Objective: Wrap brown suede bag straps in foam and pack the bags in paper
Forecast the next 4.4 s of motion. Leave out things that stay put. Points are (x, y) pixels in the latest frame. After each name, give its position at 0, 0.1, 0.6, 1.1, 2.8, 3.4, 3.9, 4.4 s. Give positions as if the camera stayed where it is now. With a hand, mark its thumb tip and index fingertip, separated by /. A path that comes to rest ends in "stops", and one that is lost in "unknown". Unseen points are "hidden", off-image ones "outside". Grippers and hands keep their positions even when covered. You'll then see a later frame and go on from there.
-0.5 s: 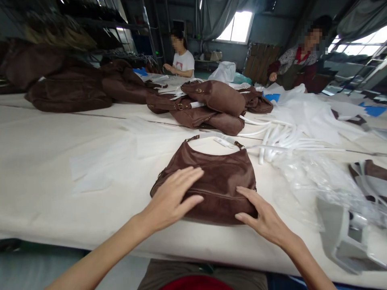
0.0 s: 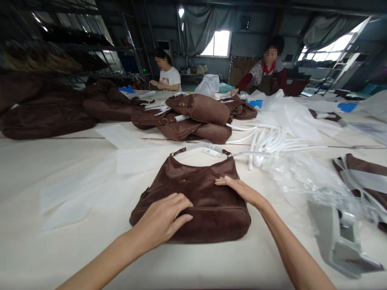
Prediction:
brown suede shoulder bag: (193, 197) (196, 199) (198, 206) (198, 204) (188, 210) (184, 203) (185, 211) (176, 200)
left hand: (191, 215)/(190, 214) (189, 215)/(194, 205) (198, 232)/(200, 225) (197, 233)/(201, 222) unknown
right hand: (225, 178)/(216, 180) (234, 180)/(223, 180) (246, 178)/(243, 179) (209, 163)/(212, 166) (213, 178)/(218, 176) (237, 184)/(237, 181) (234, 188)/(237, 184) (233, 192)/(234, 189)

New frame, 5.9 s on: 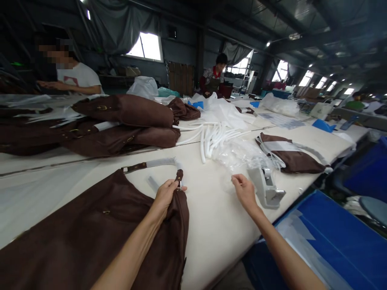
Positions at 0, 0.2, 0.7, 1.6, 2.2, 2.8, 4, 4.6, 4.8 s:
brown suede shoulder bag: (103, 238) (101, 242) (94, 247) (79, 271) (94, 266) (90, 251) (97, 236) stops
small white foam piece: hidden hidden (251, 184) (185, 183) (182, 180) (182, 178) (176, 178) stops
left hand: (182, 182)/(177, 186) (183, 181)/(177, 185) (181, 180)/(177, 186) (175, 178)/(176, 187) (179, 177)/(174, 177) (178, 176)/(174, 174) (174, 171)/(178, 178) (178, 175)/(180, 182) (176, 174)/(180, 181)
right hand: (231, 178)/(229, 181) (236, 176)/(235, 174) (255, 184)/(255, 185) (182, 176)/(182, 180) (180, 174)/(182, 173) (190, 170)/(185, 173) (176, 175)/(179, 180) (178, 179)/(182, 182) (180, 177)/(180, 179)

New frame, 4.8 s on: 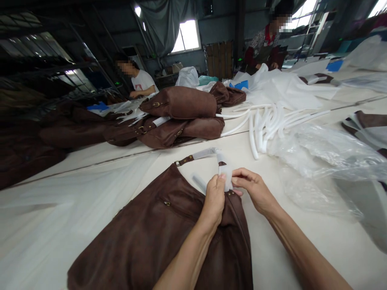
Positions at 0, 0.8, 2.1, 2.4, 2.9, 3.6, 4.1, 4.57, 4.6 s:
brown suede shoulder bag: (163, 230) (164, 245) (173, 237) (187, 224) (194, 215) (192, 218) (161, 258) (162, 256) (162, 254)
small white foam piece: (226, 178) (239, 183) (231, 184) (239, 187) (242, 190) (241, 191) (248, 194) stops
strip of clear tape: hidden hidden hidden hidden hidden outside outside (249, 205) (249, 204)
left hand: (228, 173)/(232, 180) (246, 187)/(247, 190) (244, 193)/(238, 195) (253, 197)/(246, 198) (260, 200)/(249, 200) (260, 201)/(249, 203) (251, 200)/(248, 205) stops
right hand: (233, 177)/(232, 179) (238, 177)/(241, 184) (332, 259)/(310, 242) outside outside outside outside (250, 206)/(259, 214) (250, 206)/(260, 214)

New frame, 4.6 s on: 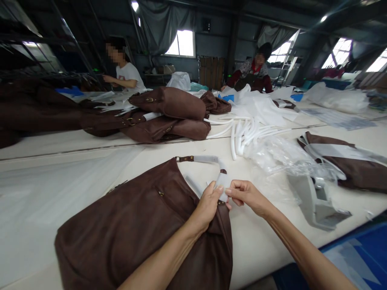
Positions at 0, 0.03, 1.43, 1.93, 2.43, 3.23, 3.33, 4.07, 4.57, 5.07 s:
brown suede shoulder bag: (145, 230) (145, 229) (154, 209) (154, 222) (152, 238) (169, 228) (170, 226) (167, 237) (163, 244) (166, 227)
small white foam piece: (223, 186) (223, 186) (223, 188) (230, 189) (233, 190) (228, 200) (228, 200) hidden hidden hidden
left hand: (226, 186)/(225, 192) (226, 185)/(225, 192) (223, 181)/(226, 188) (232, 185)/(226, 177) unknown
right hand: (225, 190)/(232, 198) (225, 190)/(232, 198) (226, 185)/(223, 190) (228, 188)/(227, 192) (229, 188)/(230, 194) (202, 165)/(201, 160) (198, 165)/(198, 159) (207, 156)/(203, 157) (211, 162)/(207, 164) (208, 163)/(202, 158)

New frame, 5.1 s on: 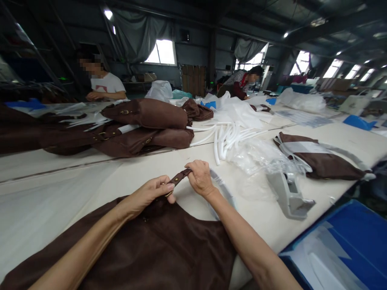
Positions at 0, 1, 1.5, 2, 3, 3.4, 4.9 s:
brown suede shoulder bag: (145, 250) (152, 249) (141, 285) (139, 275) (137, 274) (139, 275) (137, 272)
small white foam piece: hidden hidden (244, 211) (217, 206) (171, 197) (170, 197) (168, 196)
left hand: (177, 187)/(169, 195) (179, 195)/(172, 200) (173, 195)/(171, 198) (168, 195)/(168, 199) (169, 196)/(166, 186) (170, 194)/(166, 191) (165, 197)/(168, 197)

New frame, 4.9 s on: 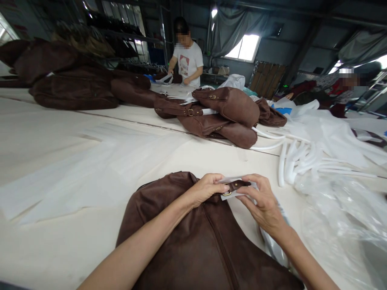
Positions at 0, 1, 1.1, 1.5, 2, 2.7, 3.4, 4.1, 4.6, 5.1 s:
brown suede shoulder bag: (193, 240) (192, 236) (192, 236) (192, 234) (191, 235) (220, 232) (228, 234) (226, 237) (194, 248) (192, 238)
small white foam piece: (232, 188) (235, 192) (234, 192) (235, 196) (234, 201) (233, 198) (237, 201) (236, 197) (232, 197) (230, 194)
strip of clear tape: hidden hidden hidden hidden hidden hidden hidden outside (287, 236) (229, 199)
left hand: (232, 190)/(231, 189) (235, 196)/(234, 197) (235, 196)/(233, 197) (232, 195)/(228, 189) (233, 194)/(230, 192) (237, 198)/(230, 196) (243, 201)/(231, 203) (241, 198)/(231, 199) (233, 200)/(227, 196) (230, 197)/(226, 195)
right hand: (240, 195)/(235, 193) (237, 193)/(237, 175) (237, 194)/(232, 175) (239, 196)/(229, 192) (240, 199)/(229, 202) (367, 266)/(352, 251) outside outside (298, 241)/(295, 254) (230, 199)/(231, 215)

